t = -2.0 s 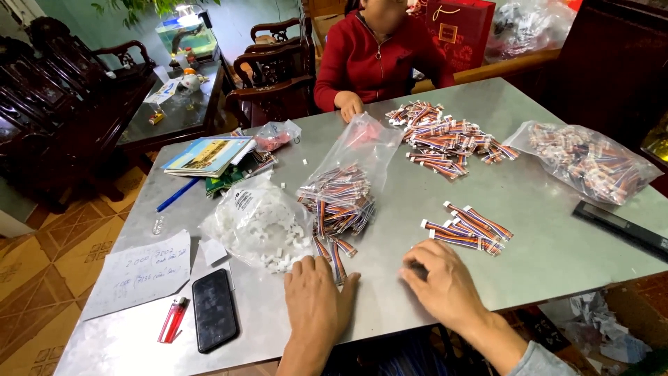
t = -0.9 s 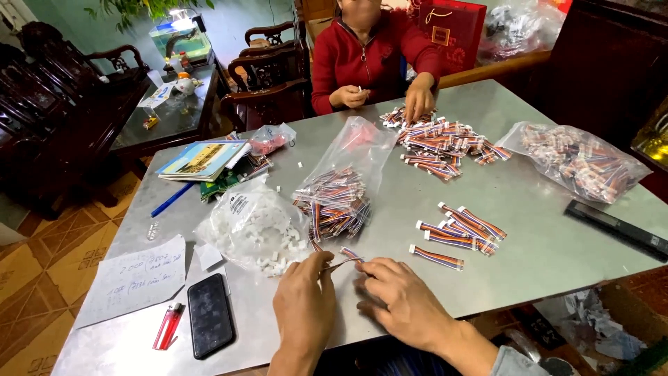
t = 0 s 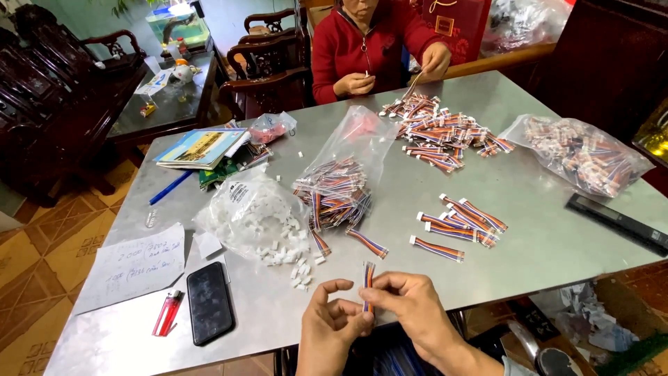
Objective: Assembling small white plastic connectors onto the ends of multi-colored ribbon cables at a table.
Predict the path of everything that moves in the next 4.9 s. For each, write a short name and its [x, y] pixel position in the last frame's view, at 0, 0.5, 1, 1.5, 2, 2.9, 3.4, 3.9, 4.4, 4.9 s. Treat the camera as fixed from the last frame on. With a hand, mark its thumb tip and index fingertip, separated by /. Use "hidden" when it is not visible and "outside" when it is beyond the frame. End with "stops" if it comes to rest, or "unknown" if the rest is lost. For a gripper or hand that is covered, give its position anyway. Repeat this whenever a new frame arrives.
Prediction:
multi-colored ribbon cable: [368, 287] [371, 331] [362, 300] [377, 276] [377, 280] [386, 295] [376, 299] [376, 296] [378, 295] [369, 296]
left hand: [372, 314]/[352, 288] [365, 301]/[362, 305] [356, 287]/[352, 298] [322, 265]/[314, 264] [341, 273]/[346, 266] [355, 284]/[362, 279] [358, 300]/[364, 289] [360, 294]/[367, 289] stops
right hand: [361, 291]/[367, 300] [359, 311]/[371, 323] [360, 297]/[360, 308] [377, 280]/[378, 289] [376, 282]/[379, 293] [370, 293]/[369, 300] [375, 300]/[374, 312] [371, 294]/[375, 304] [368, 299]/[375, 308] [368, 298]/[367, 300]

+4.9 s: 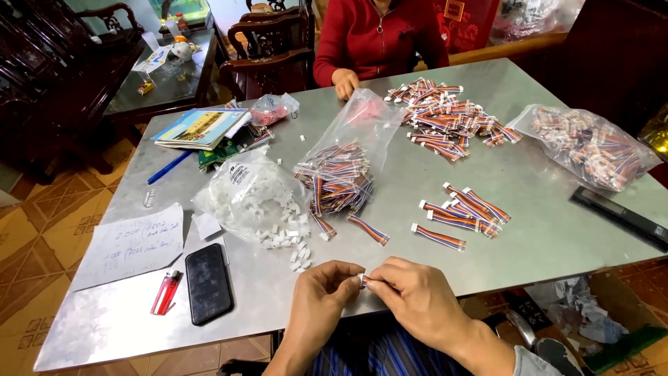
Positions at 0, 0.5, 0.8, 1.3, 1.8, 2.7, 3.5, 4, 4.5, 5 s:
multi-colored ribbon cable: [372, 282] [370, 281] [373, 279] [425, 235] stops
multi-colored ribbon cable: [368, 230] [368, 230] [368, 230] [359, 232] [373, 252] [370, 259] [374, 300] [382, 319] [363, 282] [374, 270]
small white plastic connector: [361, 280] [364, 277] [366, 275] [404, 223] stops
left hand: [359, 278]/[365, 277] [359, 275]/[363, 290] [360, 270]/[364, 285] [389, 264]/[380, 250] [346, 284]/[361, 256] [369, 285]/[347, 256] [363, 290]/[360, 270] [374, 289]/[372, 296] [357, 285]/[347, 275] [313, 260]/[311, 257]
right hand: [370, 284]/[368, 286] [365, 285]/[369, 297] [365, 281]/[369, 294] [420, 242]/[421, 229] [405, 251]/[402, 254] [366, 279]/[364, 274] [363, 288]/[375, 297] [370, 300]/[383, 310] [364, 283]/[363, 291] [374, 273]/[376, 283]

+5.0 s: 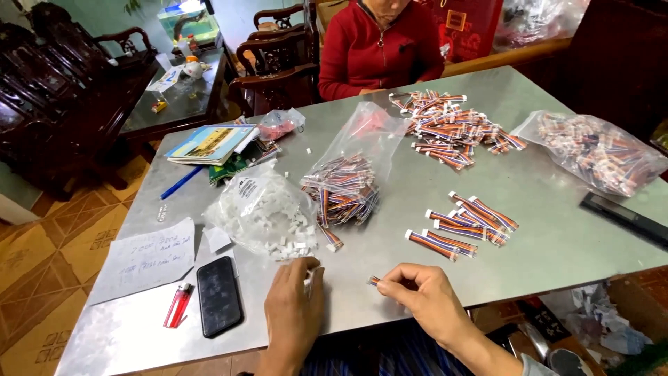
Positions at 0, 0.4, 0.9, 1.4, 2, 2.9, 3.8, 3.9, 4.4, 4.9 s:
multi-colored ribbon cable: [380, 282] [385, 286] [391, 295] [391, 295] [381, 299] [383, 303] [381, 301] [381, 301] [388, 298] [384, 306]
small white plastic connector: [309, 278] [365, 283] [363, 287] [363, 287] [368, 295] [369, 298] [367, 298] [365, 297] [364, 294] [371, 303]
left hand: [319, 273]/[317, 270] [361, 288]/[363, 284] [359, 284]/[364, 278] [359, 285]/[365, 280] [364, 296]/[370, 286] [367, 299]/[371, 293] [366, 298]/[370, 292] [366, 296]/[370, 292] [364, 295]/[366, 288] [368, 302]/[374, 297]
right hand: [380, 285]/[382, 295] [379, 286]/[374, 294] [378, 291]/[374, 301] [378, 292]/[374, 300] [381, 298]/[385, 313] [378, 302]/[385, 313] [380, 301]/[385, 315] [382, 299]/[383, 313] [379, 298]/[377, 309] [380, 303]/[385, 314]

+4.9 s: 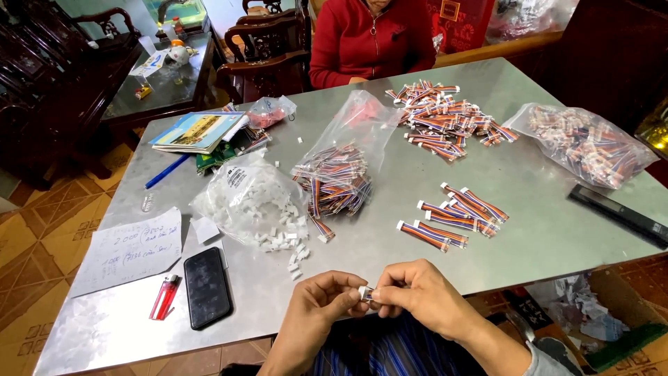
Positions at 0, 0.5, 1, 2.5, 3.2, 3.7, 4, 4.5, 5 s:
multi-colored ribbon cable: [377, 296] [375, 293] [378, 290] [366, 301] [384, 279] [382, 285] [383, 286] [382, 289] [388, 292]
small white plastic connector: [363, 294] [361, 290] [358, 286] [338, 267] [352, 275] [363, 281] [366, 283] [367, 288] [369, 287]
left hand: [360, 292]/[366, 287] [360, 288]/[363, 284] [356, 286]/[360, 280] [358, 296]/[357, 308] [347, 275]/[352, 271] [358, 278]/[366, 270] [361, 279]/[368, 273] [363, 284]/[370, 281] [365, 288]/[371, 281]
right hand: [373, 293]/[377, 304] [377, 293]/[381, 308] [373, 289]/[376, 301] [366, 307]/[364, 311] [380, 281]/[382, 290] [377, 287]/[373, 296] [376, 286]/[374, 296] [377, 289]/[382, 305] [383, 292]/[384, 304]

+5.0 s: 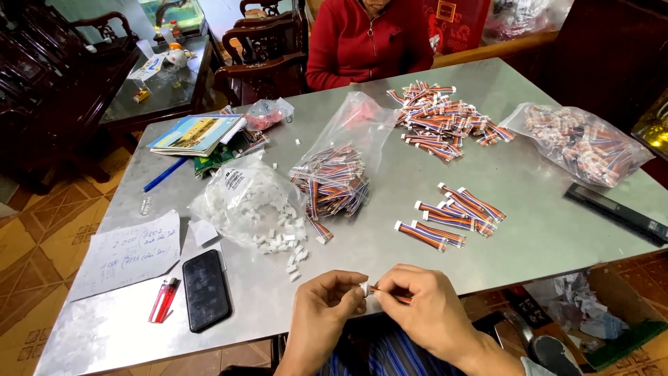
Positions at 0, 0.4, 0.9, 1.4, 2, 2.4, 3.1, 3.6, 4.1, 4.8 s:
multi-colored ribbon cable: [384, 292] [379, 291] [382, 290] [381, 294] [378, 291] [377, 291] [374, 290] [375, 290] [371, 288] [429, 233]
small white plastic connector: [365, 288] [367, 289] [366, 289] [366, 291] [365, 290] [365, 290] [361, 288] [368, 286] [389, 257] [410, 227]
left hand: [362, 289]/[368, 282] [364, 291]/[370, 284] [363, 289]/[371, 284] [364, 289]/[370, 284] [362, 288]/[368, 284] [363, 287]/[369, 284] [360, 286]/[366, 285] [365, 285]/[369, 297] [359, 281]/[363, 296] [323, 240]/[322, 236]
right hand: [380, 292]/[380, 305] [378, 292]/[384, 306] [376, 292]/[377, 299] [370, 296]/[378, 305] [369, 294]/[371, 303] [366, 296]/[373, 305] [370, 293]/[369, 298] [367, 292]/[372, 307] [365, 293]/[369, 306] [419, 238]/[421, 229]

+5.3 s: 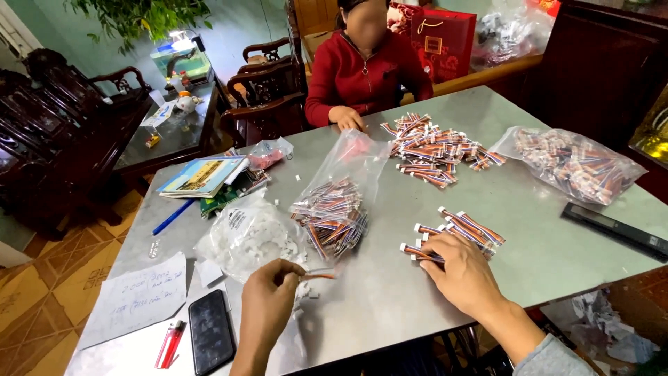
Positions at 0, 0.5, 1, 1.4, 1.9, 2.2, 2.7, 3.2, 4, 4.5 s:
multi-colored ribbon cable: [316, 276] [340, 293] [330, 302] [354, 298] [371, 326] [368, 358] [366, 336] [373, 308] [373, 310] [376, 319]
left hand: [289, 281]/[306, 279] [325, 314]/[329, 288] [323, 313]/[319, 291] [354, 318]/[338, 293] [376, 349]/[357, 312] [364, 329]/[364, 329] [364, 325]/[360, 336] [318, 302]/[315, 285] [353, 312]/[355, 308] [352, 310]/[361, 302]
right hand: [424, 264]/[422, 258] [384, 289]/[386, 270] [367, 268]/[355, 263] [348, 322]/[347, 322] [362, 316]/[376, 327] [356, 335]/[366, 351] [364, 341]/[367, 352] [376, 311]/[377, 321] [373, 311]/[369, 319] [370, 316]/[370, 328]

